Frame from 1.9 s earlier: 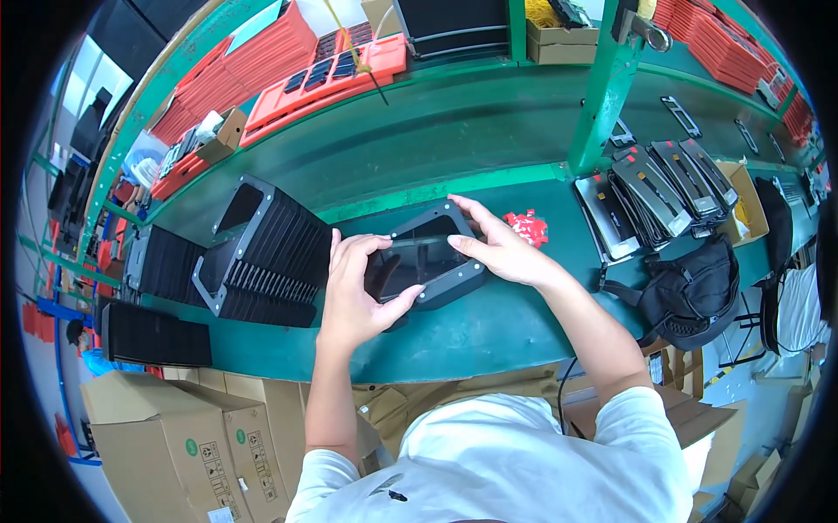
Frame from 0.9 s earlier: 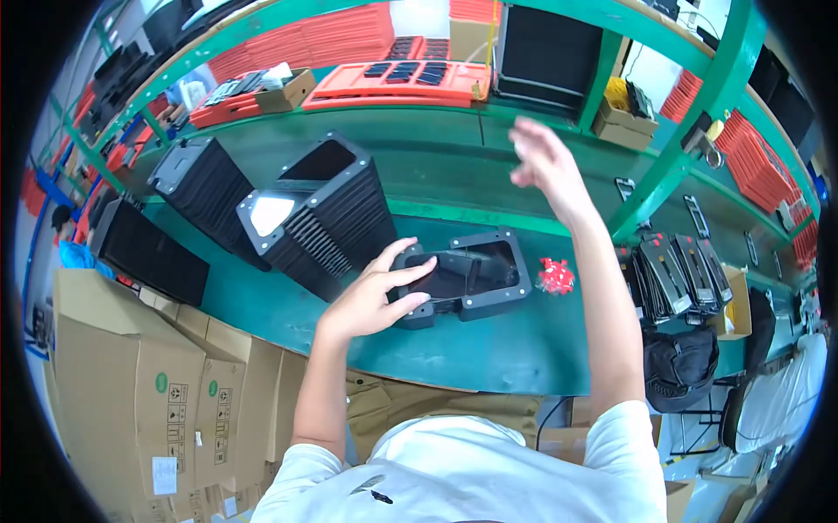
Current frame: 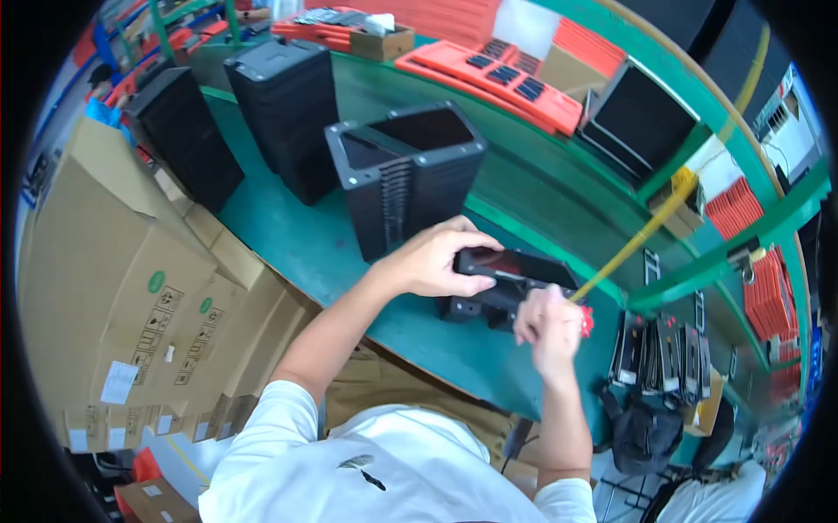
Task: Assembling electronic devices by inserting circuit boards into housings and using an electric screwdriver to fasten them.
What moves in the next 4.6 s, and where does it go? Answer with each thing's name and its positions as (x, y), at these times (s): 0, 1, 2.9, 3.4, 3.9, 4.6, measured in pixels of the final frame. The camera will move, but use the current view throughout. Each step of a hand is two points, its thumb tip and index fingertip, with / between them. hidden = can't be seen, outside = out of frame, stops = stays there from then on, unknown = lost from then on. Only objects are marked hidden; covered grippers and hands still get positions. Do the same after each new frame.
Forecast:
black fixture tray: (513, 277) (415, 134) stops
phone screen panel: (513, 267) (415, 129) stops
thin tool on yellow cord: (571, 301) (623, 179) stops
left hand: (474, 301)/(497, 252) (602, 432)/(591, 418) (391, 294)/(373, 319) (387, 304)/(369, 327) (404, 308)/(386, 326) (478, 206)/(501, 203)
right hand: (541, 293)/(538, 334) (736, 320)/(728, 327) unknown

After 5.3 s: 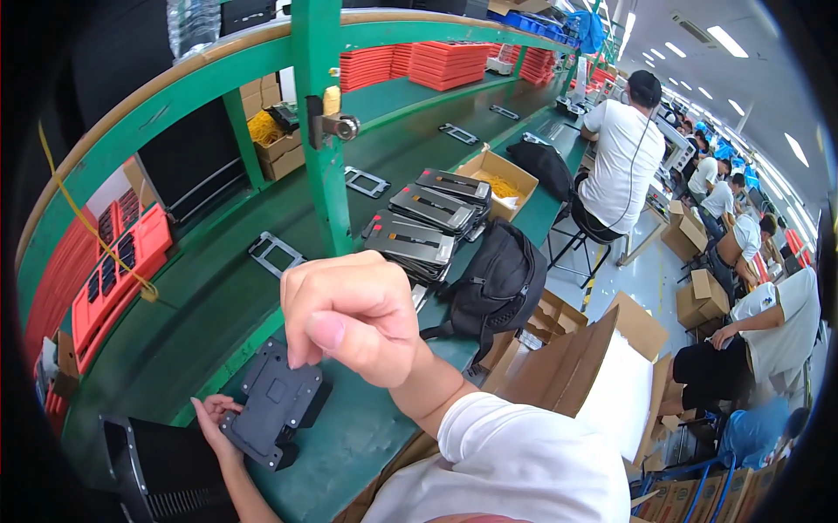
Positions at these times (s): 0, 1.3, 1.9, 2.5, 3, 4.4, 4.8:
phone screen panel: hidden hidden hidden (350, 315) (365, 285) (343, 417) (302, 413)
silver phone mid-frame: (276, 256) (268, 263) (256, 274) (295, 381) stops
left hand: (193, 396)/(225, 405) (220, 392)/(250, 397) (216, 398)/(233, 382) (253, 409)/(227, 381) (213, 415)/(205, 395) (375, 427)/(365, 402) (329, 421)/(316, 370)
right hand: (310, 327)/(304, 359) (269, 261)/(276, 260) (257, 267)/(264, 258) (286, 381)/(295, 376) (389, 296)/(395, 288) (360, 372)/(366, 379) (310, 296)/(314, 286)

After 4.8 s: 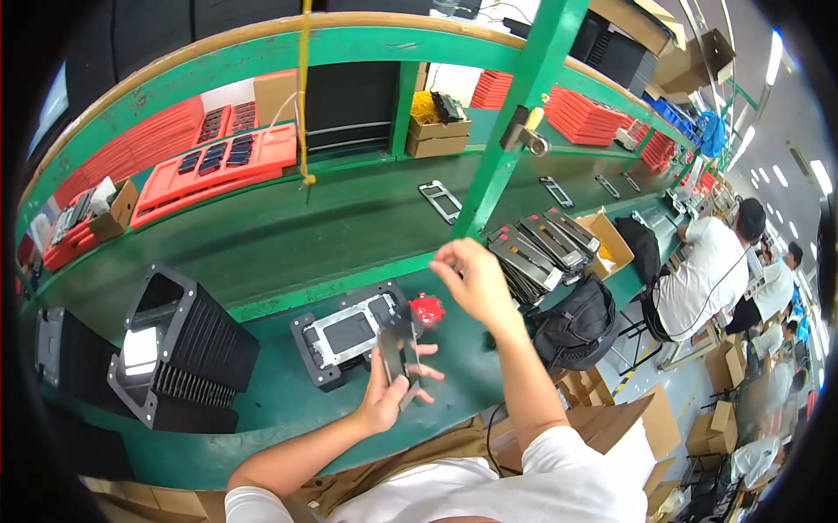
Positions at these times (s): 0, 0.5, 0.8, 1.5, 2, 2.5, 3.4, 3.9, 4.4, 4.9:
phone screen panel: (398, 360) (300, 275) (351, 260) (339, 298) (378, 305) (382, 310) (361, 324) (357, 329) stops
thin tool on yellow cord: (309, 179) (309, 179) (309, 179) (309, 179) (309, 179) (309, 179) (309, 179) (309, 179) (366, 390) (379, 415)
left hand: (403, 380)/(406, 334) (209, 294)/(277, 249) (256, 295)/(337, 264) (321, 334)/(313, 264) (361, 338)/(353, 277) (364, 339)/(347, 278) (349, 351)/(325, 285) (325, 364)/(318, 322) (340, 377)/(332, 328) (343, 382)/(334, 330)
right hand: (434, 268)/(440, 261) (389, 369)/(342, 344) (400, 323)/(356, 251) (424, 248)/(417, 233) (419, 256)/(419, 237) (416, 269)/(396, 261) (393, 319)/(383, 273) (386, 165)/(351, 161) (355, 406)/(350, 410) (363, 425)/(358, 430)

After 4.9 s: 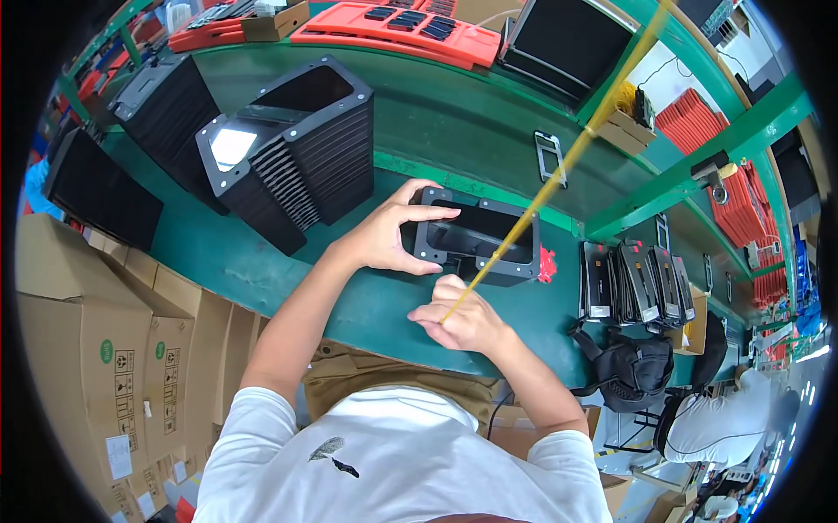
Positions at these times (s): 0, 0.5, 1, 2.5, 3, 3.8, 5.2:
black fixture tray: (477, 235) (469, 208) (288, 109) (275, 108) stops
phone screen panel: (478, 233) (473, 200) (286, 102) (272, 102) stops
phone screen panel: hidden hidden hidden hidden (599, 276) (609, 268) (418, 264)
silver phone mid-frame: (550, 160) (550, 160) (550, 160) (475, 229) (474, 236) (489, 239) (489, 239)
thin tool on yellow cord: (445, 318) (574, 248) (637, 183) hidden hidden (580, 124) (580, 124)
left hand: (429, 268)/(457, 216) (453, 248)/(464, 185) (258, 173)/(240, 119) (431, 268)/(424, 174) (426, 276)/(447, 216) (437, 305)/(446, 259) (377, 264)/(431, 246)
right hand: (421, 317)/(415, 319) (537, 260)/(526, 257) (667, 201)/(626, 154) (493, 237)/(504, 238) (498, 234)/(504, 245) (590, 296)/(603, 282) (533, 243)/(533, 241)

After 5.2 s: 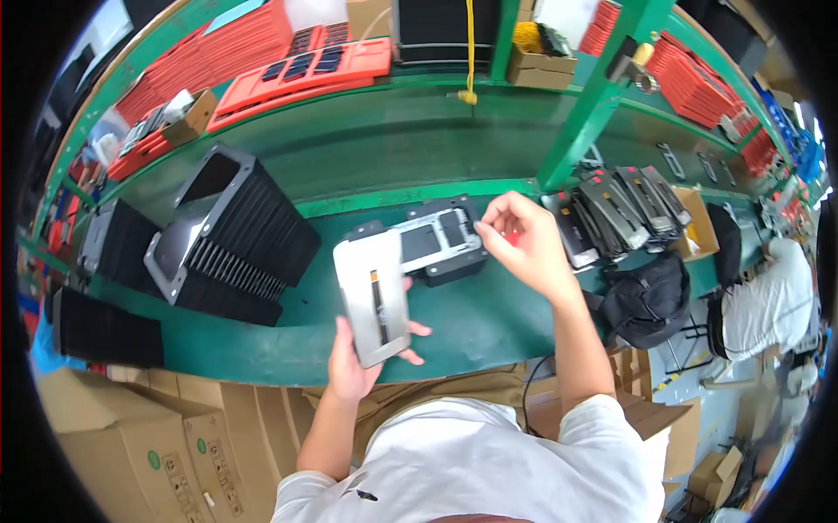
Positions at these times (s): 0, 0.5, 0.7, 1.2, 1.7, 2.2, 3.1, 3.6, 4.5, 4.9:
phone screen panel: (373, 297) (410, 243) (409, 234) (414, 237) (432, 231) (425, 241) (424, 246) (429, 245) (432, 241) (434, 236)
thin tool on yellow cord: (469, 97) (469, 97) (469, 97) (469, 97) (469, 97) (469, 97) (469, 97) (469, 97) (425, 334) (440, 291)
left hand: (336, 312)/(388, 273) (402, 281)/(386, 226) (400, 263)/(388, 206) (409, 262)/(392, 207) (429, 258)/(415, 200) (421, 271)/(409, 218) (385, 275)/(375, 233) (396, 282)/(396, 236) (401, 301)/(400, 238) (405, 293)/(403, 235)
right hand: (485, 229)/(485, 226) (481, 195)/(468, 198) (497, 183)/(484, 183) (483, 192)/(464, 187) (472, 214)/(462, 195) (467, 237)/(464, 198) (476, 245)/(464, 205) (489, 218)/(474, 190) (419, 340)/(406, 341) (414, 315)/(406, 309)

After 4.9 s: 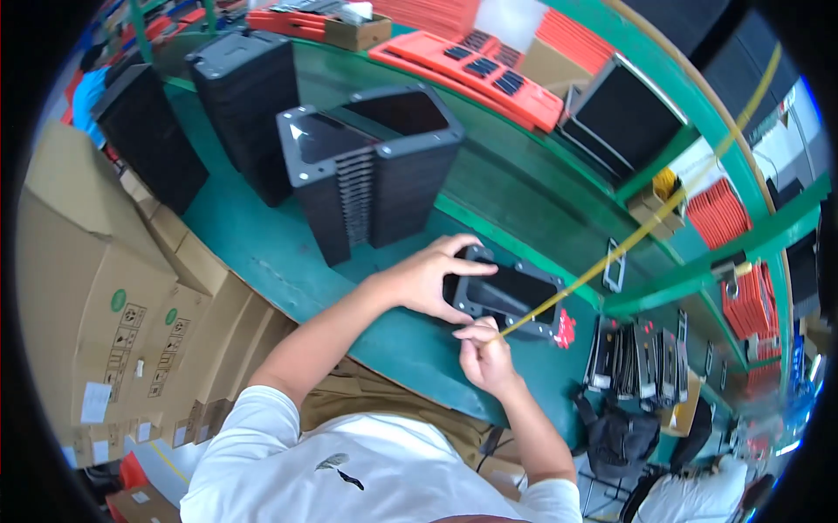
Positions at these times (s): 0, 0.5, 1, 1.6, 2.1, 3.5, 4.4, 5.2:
black fixture tray: (508, 292) (480, 238) (375, 120) (361, 121) stops
phone screen panel: (509, 288) (487, 227) (374, 115) (358, 114) stops
silver phone mid-frame: (614, 265) (614, 265) (614, 265) (614, 265) (614, 265) (614, 265) (565, 233) (499, 288)
thin tool on yellow cord: (498, 336) (609, 321) (627, 304) (611, 212) stops
left hand: (459, 317)/(493, 272) (451, 300)/(484, 250) (298, 165)/(303, 106) (479, 400)/(500, 377) (468, 433)/(497, 397) (478, 420)/(520, 403) (390, 347)/(399, 308) (464, 324)/(489, 239)
right hand: (458, 340)/(460, 332) (580, 323)/(569, 318) (612, 307)/(598, 274) (803, 309)/(812, 321) unknown

